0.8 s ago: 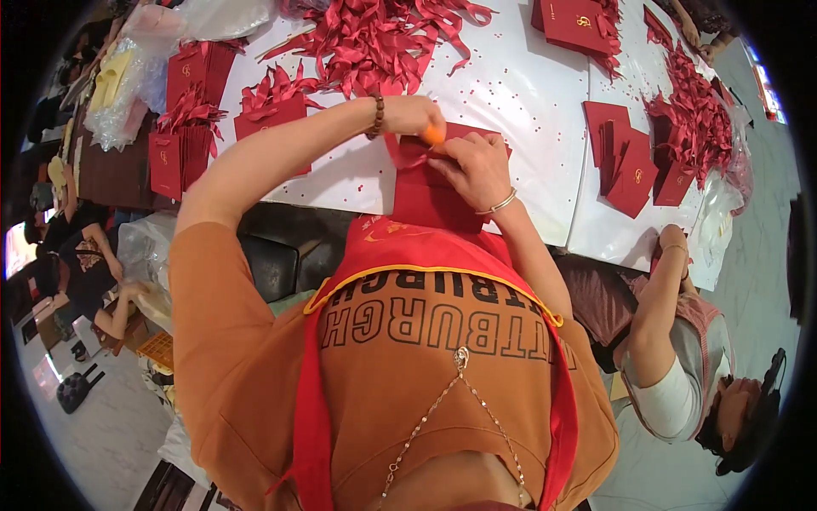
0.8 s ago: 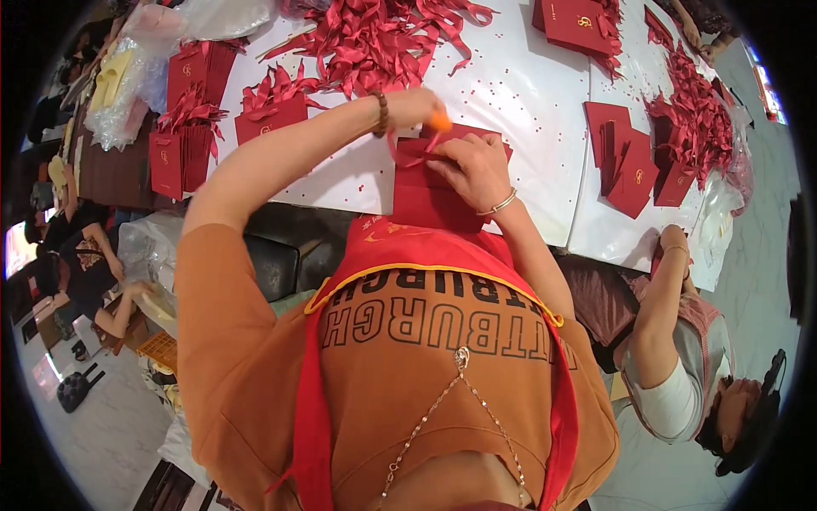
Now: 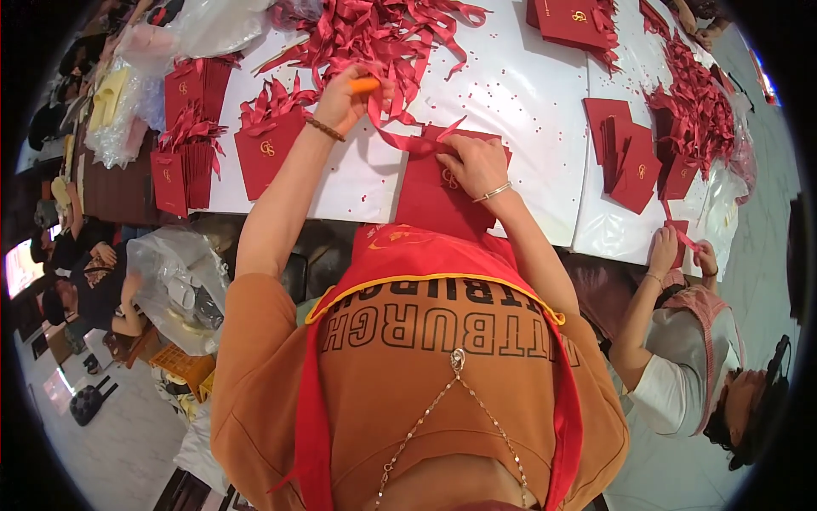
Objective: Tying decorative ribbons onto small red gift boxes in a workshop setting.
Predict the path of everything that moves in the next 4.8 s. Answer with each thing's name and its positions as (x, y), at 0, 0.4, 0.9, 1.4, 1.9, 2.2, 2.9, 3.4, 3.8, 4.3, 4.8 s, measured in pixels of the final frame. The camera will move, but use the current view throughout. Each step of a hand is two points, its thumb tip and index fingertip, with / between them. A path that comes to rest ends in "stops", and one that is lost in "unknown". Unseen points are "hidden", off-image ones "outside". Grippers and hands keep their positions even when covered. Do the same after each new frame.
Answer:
red paper gift bag with gold logo: (444, 187) (437, 186) (436, 185) (435, 187) (436, 187) (434, 188) (435, 187) (430, 195) (427, 192) (423, 186) (422, 186)
red satin ribbon: (398, 138) (415, 142) (412, 142) (420, 137) (426, 134) (391, 153) (395, 150) (390, 150) (413, 169) (396, 176) (396, 180)
orange-handled threading tool: (365, 86) (409, 111) (407, 120) (435, 161) (423, 148) (443, 165) (448, 162) (452, 160) (450, 137) stops
left hand: (376, 79)/(382, 69) (411, 110)/(427, 87) (420, 118)/(437, 104) (448, 158)/(451, 150) (426, 145)/(427, 133) (449, 156)/(452, 151) (452, 155)/(450, 155) (456, 158)/(452, 146) (457, 148)/(451, 151) (447, 151)/(442, 157) (445, 149)/(446, 154)
right hand: (441, 155)/(445, 146) (427, 157)/(431, 142) (470, 167)/(481, 151) (468, 167)/(481, 152) (465, 169)/(474, 152) (464, 167)/(470, 150) (463, 167)/(467, 151) (465, 166)/(465, 152) (463, 168)/(464, 152) (457, 169)/(463, 153) (454, 170)/(461, 155)

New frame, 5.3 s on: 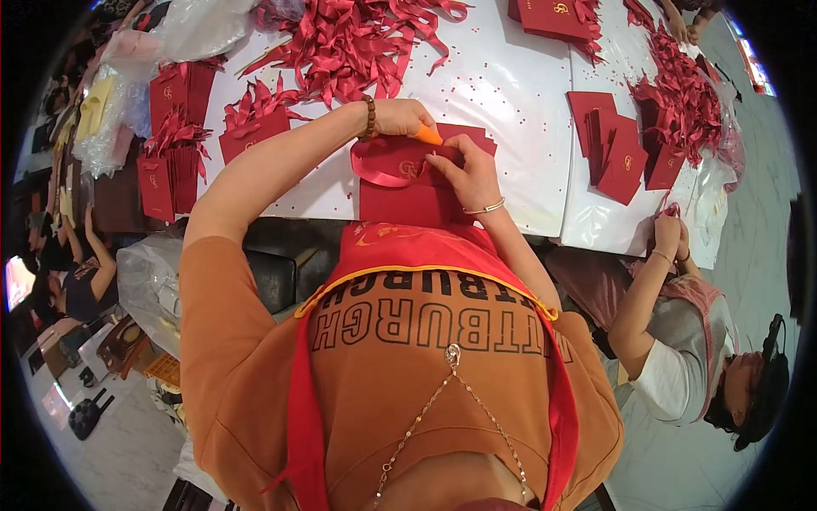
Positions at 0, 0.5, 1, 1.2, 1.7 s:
red paper gift bag with gold logo: (407, 183) (406, 182) (403, 180) (413, 168) (447, 172)
red satin ribbon: (380, 175) (397, 163) (418, 144) (450, 136) (436, 117)
orange-handled threading tool: (429, 134) (431, 112) (413, 54) (390, 80) (403, 134)
left hand: (432, 142)/(428, 148) (442, 114)/(438, 118) (419, 48)/(424, 57) (405, 78)/(418, 85) (403, 131)/(405, 124)
right hand: (432, 158)/(444, 147) (434, 163)/(445, 154) (438, 171)/(445, 154) (456, 160)/(470, 140) (496, 141)/(501, 123)

